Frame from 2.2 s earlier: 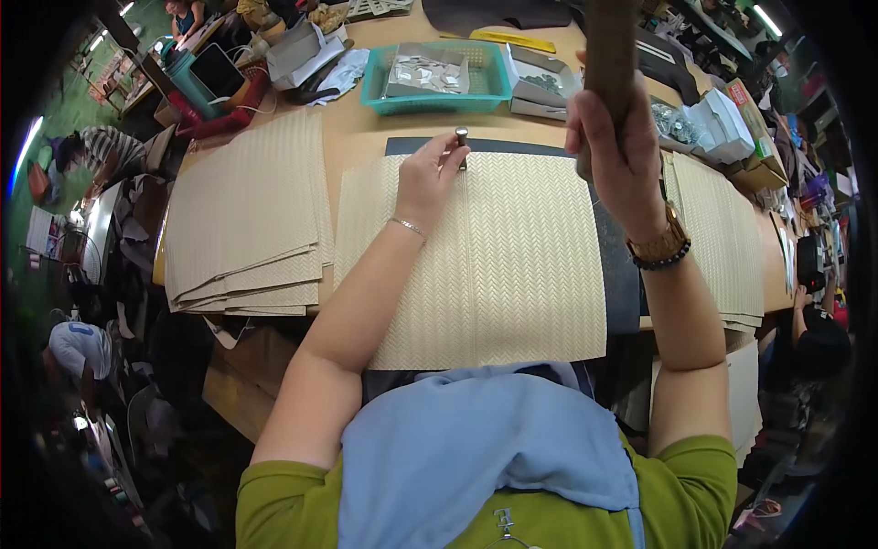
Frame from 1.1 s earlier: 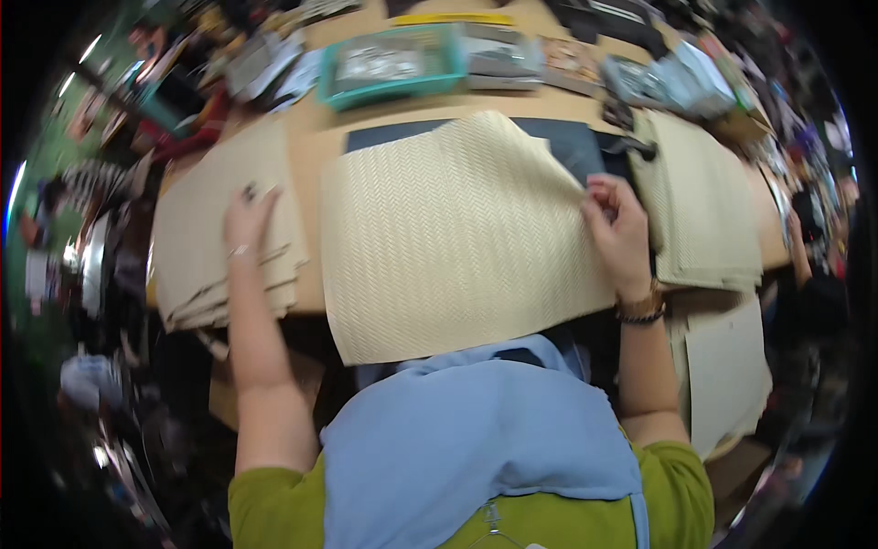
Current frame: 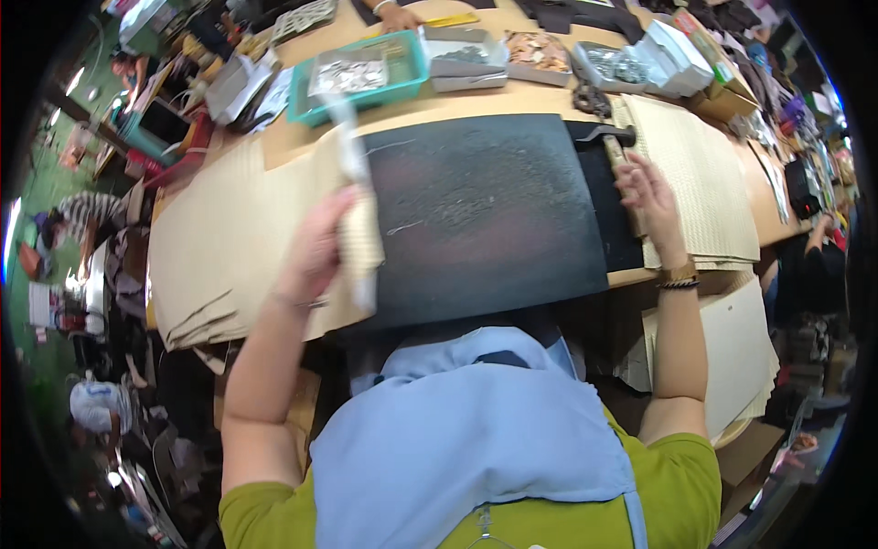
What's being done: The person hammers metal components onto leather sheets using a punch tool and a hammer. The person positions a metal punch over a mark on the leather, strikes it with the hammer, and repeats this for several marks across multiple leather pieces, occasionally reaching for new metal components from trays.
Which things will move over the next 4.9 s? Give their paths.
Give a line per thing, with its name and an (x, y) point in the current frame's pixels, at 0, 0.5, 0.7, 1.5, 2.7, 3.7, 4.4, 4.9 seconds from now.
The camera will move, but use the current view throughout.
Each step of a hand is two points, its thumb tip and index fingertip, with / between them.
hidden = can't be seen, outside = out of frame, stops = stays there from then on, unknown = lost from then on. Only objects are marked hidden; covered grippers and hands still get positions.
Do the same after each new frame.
metal punch: (284, 203) (404, 179) (362, 136) (387, 135) (395, 137) (272, 149) (228, 216) (424, 193)
wooden-handled hammer: (621, 172) (621, 172) (621, 172) (621, 172) (428, 97) (629, 179) stops
cream woven leather sheet: (305, 233) (426, 242) (426, 242) (426, 242) (426, 242) (423, 245) (691, 192) (689, 174)
cream woven leather sheet: (203, 240) (203, 240) (203, 240) (203, 240) (203, 240) (203, 240) (199, 228) (351, 233)
left hand: (351, 188)/(368, 194) (399, 172)/(411, 160) (360, 130)/(363, 122) (392, 134)/(380, 122) (402, 135)/(393, 125) (286, 145)/(278, 152) (236, 212)/(236, 222) (429, 193)/(436, 192)
right hand: (634, 173)/(627, 153) (547, 237)/(557, 192) (611, 184)/(633, 155) (610, 187)/(630, 165) (444, 124)/(445, 100) (540, 232)/(547, 208) (725, 193)/(741, 186) (625, 149)/(602, 148)

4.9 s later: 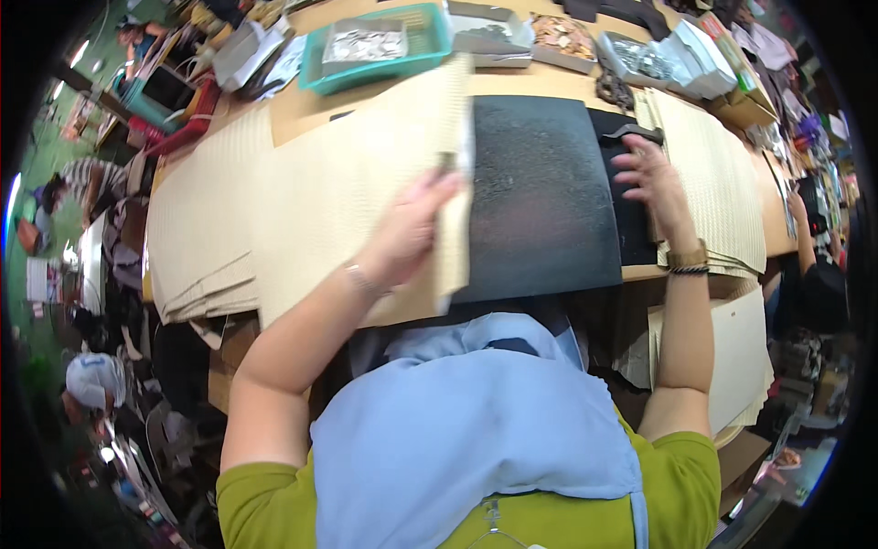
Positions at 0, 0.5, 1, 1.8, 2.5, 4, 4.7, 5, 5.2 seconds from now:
metal punch: (444, 169) (402, 139) (392, 105) (402, 109) (406, 108) (235, 185) (422, 170) (535, 195) (438, 146)
wooden-handled hammer: (648, 176) (648, 176) (648, 176) (648, 176) (512, 84) hidden (647, 174) stops
cream woven leather sheet: (364, 206) (431, 223) (431, 223) (431, 223) (431, 223) (606, 183) (714, 179) stops
cream woven leather sheet: (203, 213) (203, 213) (203, 213) (203, 213) (203, 213) (196, 211) (354, 190) (430, 219) (428, 227)
left hand: (451, 169)/(456, 168) (397, 134)/(406, 120) (399, 108)/(389, 95) (412, 113)/(398, 100) (417, 114)/(404, 105) (248, 183)/(239, 193) (429, 190)/(439, 175) (538, 192)/(548, 194) (441, 147)/(450, 131)
right hand: (651, 144)/(625, 140) (576, 208)/(586, 170) (629, 181)/(648, 160) (630, 182)/(648, 161) (523, 109)/(529, 86) (752, 152)/(751, 135) (696, 178)/(712, 163) (562, 201)/(563, 171) (576, 211)/(586, 171)

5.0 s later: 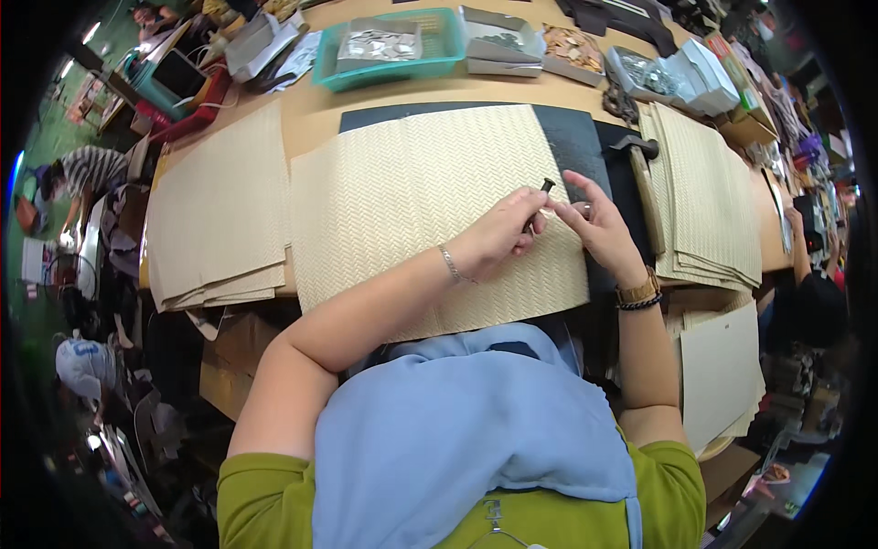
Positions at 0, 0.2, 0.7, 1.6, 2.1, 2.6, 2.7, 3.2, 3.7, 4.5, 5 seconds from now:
metal punch: (539, 200) (446, 149) (386, 109) (402, 115) (403, 114) (413, 113) (410, 114) (412, 115) (355, 107) (245, 182) (398, 166)
wooden-handled hammer: (646, 188) (646, 188) (646, 188) (646, 188) (646, 188) (639, 148) (606, 125) (452, 87) (642, 178) stops
cream woven leather sheet: (436, 220) (433, 228) (433, 228) (433, 228) (433, 228) (433, 228) (433, 228) (433, 228) (433, 228) (689, 179) (709, 184)
cream woven leather sheet: (219, 203) (219, 203) (219, 203) (219, 203) (219, 203) (219, 203) (219, 203) (219, 203) (219, 203) (199, 201) (345, 197)
left hand: (543, 197)/(551, 201) (450, 150)/(459, 134) (394, 108)/(385, 101) (410, 116)/(400, 105) (412, 117)/(402, 103) (420, 118)/(410, 106) (418, 120)/(408, 107) (419, 120)/(408, 108) (366, 102)/(365, 103) (256, 179)/(248, 190) (402, 173)/(403, 172)
right hand: (565, 208)/(566, 178) (577, 218)/(588, 179) (632, 192)/(655, 173) (632, 193)/(656, 174) (632, 193)/(656, 173) (625, 162)/(635, 157) (594, 147)/(596, 138) (471, 95)/(481, 83) (621, 186)/(634, 166) (760, 190)/(772, 185) (697, 176)/(710, 162)

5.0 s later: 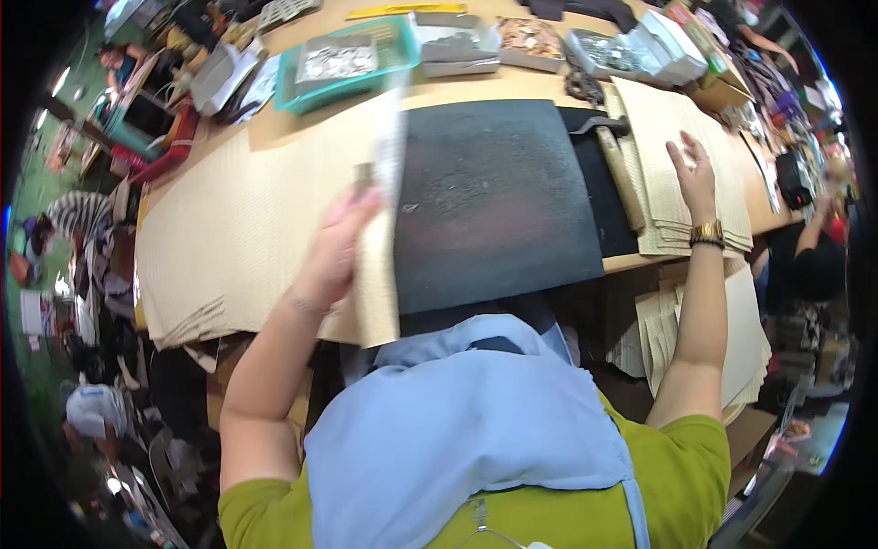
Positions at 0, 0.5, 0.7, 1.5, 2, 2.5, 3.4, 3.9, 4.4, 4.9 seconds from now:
metal punch: (362, 183) (399, 130) (351, 110) (381, 121) (384, 120) (389, 120) (308, 126) (230, 215) (215, 213) (470, 172)
wooden-handled hammer: (619, 169) (619, 169) (619, 169) (619, 169) (611, 155) (509, 110) (611, 157) stops
cream woven leather sheet: (316, 220) (412, 235) (412, 235) (412, 235) (412, 235) (412, 235) (412, 235) (494, 203) (686, 161) (684, 155)
cream woven leather sheet: (189, 240) (189, 240) (189, 240) (189, 240) (189, 240) (189, 240) (189, 240) (189, 240) (177, 243) (388, 222)
left hand: (365, 190)/(369, 187) (402, 124)/(410, 115) (356, 109)/(350, 97) (387, 122)/(379, 109) (392, 124)/(384, 113) (394, 124)/(384, 113) (318, 112)/(320, 114) (257, 211)/(234, 217) (223, 211)/(224, 219) (477, 178)/(483, 182)
right hand: (671, 148)/(684, 132) (585, 169)/(595, 138) (601, 171)/(620, 146) (602, 171)/(621, 146) (606, 168)/(622, 146) (511, 123)/(511, 94) (576, 181)/(586, 154) (637, 142)/(641, 128) (679, 169)/(704, 161) (548, 164)/(527, 162)

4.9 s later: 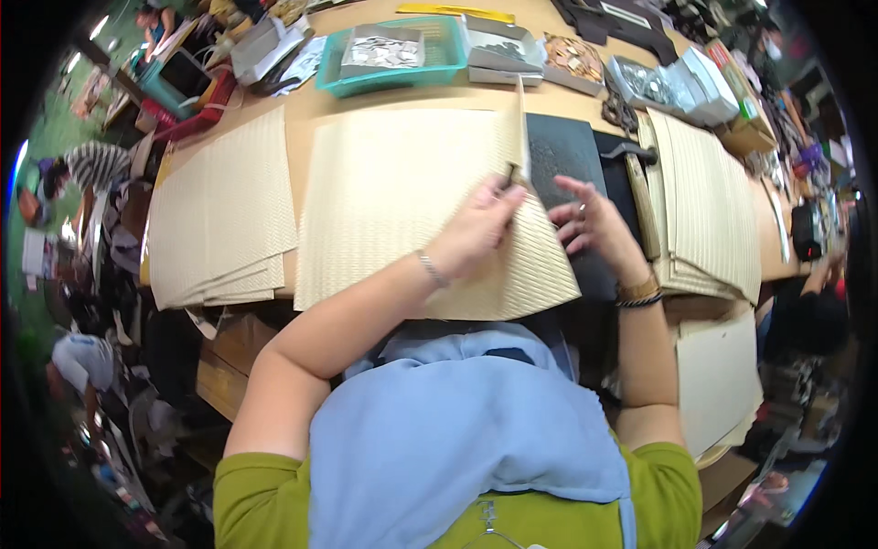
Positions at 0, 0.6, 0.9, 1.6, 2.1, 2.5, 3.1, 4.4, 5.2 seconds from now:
metal punch: (509, 180) (425, 99) (439, 100) (451, 106) (455, 105) (453, 105) (457, 106) (248, 195) (511, 200)
wooden-handled hammer: (641, 194) (641, 194) (641, 194) (641, 194) (640, 188) (628, 145) (512, 56) hidden (642, 190)
cream woven leather sheet: (425, 213) (457, 219) (457, 219) (457, 219) (457, 219) (457, 219) (457, 219) (545, 202) (708, 201)
cream woven leather sheet: (222, 203) (222, 203) (222, 203) (222, 203) (222, 203) (222, 203) (222, 203) (222, 203) (424, 223)
left hand: (516, 187)/(519, 191) (427, 96)/(423, 85) (447, 99)/(439, 88) (459, 107)/(450, 93) (462, 111)/(453, 97) (463, 111)/(453, 101) (464, 112)/(454, 102) (279, 197)/(251, 198) (521, 215)/(518, 207)
right hand: (584, 185)/(561, 180) (630, 206)/(650, 186) (630, 208)/(647, 191) (631, 209)/(649, 192) (637, 205)/(654, 187) (625, 168)/(635, 149) (524, 85)/(526, 61) (696, 179)/(698, 170) (634, 201)/(653, 197)

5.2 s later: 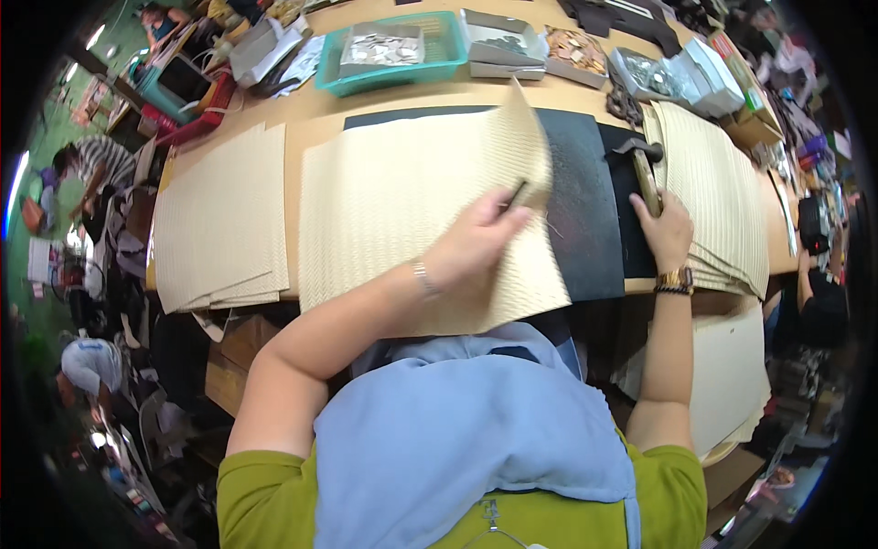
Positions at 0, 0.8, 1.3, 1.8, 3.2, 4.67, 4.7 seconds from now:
metal punch: (513, 196) (410, 107) (424, 111) (426, 113) stops
wooden-handled hammer: (646, 183) (650, 186) (650, 184) (650, 184) (495, 72) (566, 152) (566, 152)
cream woven leather sheet: (425, 224) (450, 227) stops
left hand: (523, 212)/(521, 204) (414, 109)/(407, 99) (427, 113)/(422, 102) (430, 115)/(424, 104) (438, 119)/(429, 104) stops
right hand: (639, 193)/(658, 188) (641, 200)/(660, 191) (642, 200)/(661, 191) (642, 200)/(661, 192) (505, 107)/(511, 97) (564, 158)/(555, 165) (564, 158)/(555, 166)

